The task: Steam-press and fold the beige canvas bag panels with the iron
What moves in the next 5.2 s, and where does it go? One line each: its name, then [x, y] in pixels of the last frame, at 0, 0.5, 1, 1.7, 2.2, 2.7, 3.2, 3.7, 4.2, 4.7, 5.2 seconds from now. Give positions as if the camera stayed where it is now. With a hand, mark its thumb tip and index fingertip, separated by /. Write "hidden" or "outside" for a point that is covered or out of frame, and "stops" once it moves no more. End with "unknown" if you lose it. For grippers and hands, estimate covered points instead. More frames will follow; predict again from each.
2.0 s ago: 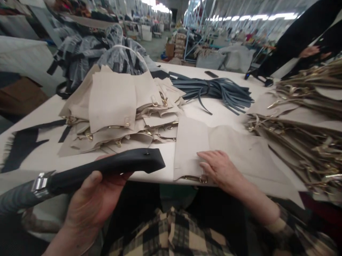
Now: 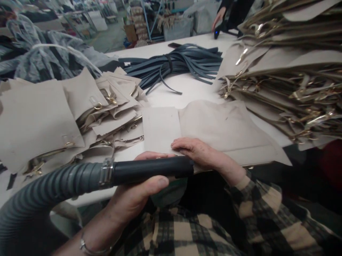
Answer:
black nozzle with grey ribbed hose: [150, 169] [140, 176] [123, 192] [141, 202] [86, 170] [135, 113] [140, 122] [117, 109] [128, 114] [95, 148] [113, 122]
left hand: [157, 174]/[158, 156] [144, 185]/[147, 164] [129, 203]/[135, 174] [157, 215]/[157, 184] [82, 178]/[95, 159] [142, 113]/[137, 109] [149, 117]/[144, 114] [123, 104]/[119, 106] [134, 110]/[127, 111] [92, 141]/[95, 137] [118, 119]/[114, 116]
right hand: [178, 151]/[171, 152] [179, 149]/[171, 151] [179, 149]/[171, 149] [178, 149]/[171, 149] [179, 150]/[172, 151] [171, 136]/[170, 131] [172, 136]/[172, 134] [173, 134]/[170, 132] [175, 135]/[163, 132] [189, 142]/[184, 142] [172, 135]/[164, 128]

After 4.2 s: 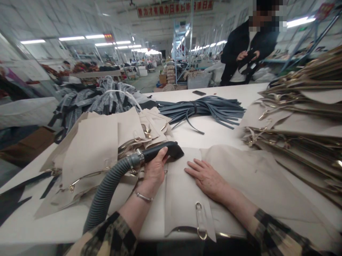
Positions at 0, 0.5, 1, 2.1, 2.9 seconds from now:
black nozzle with grey ribbed hose: [160, 151] [135, 184] [153, 161] [143, 192] [148, 224]
beige bag panel with gold ring and zipper: [227, 186] [229, 193] [225, 190] [232, 189] [234, 192]
left hand: [166, 149]/[159, 148] [136, 178]/[135, 172] [159, 160]/[154, 155] [145, 194]/[145, 180] [157, 235]/[157, 204]
right hand: [196, 177]/[184, 170] [212, 190]/[206, 188] [193, 176]/[186, 166] [211, 207]/[204, 199] [201, 226]/[198, 210]

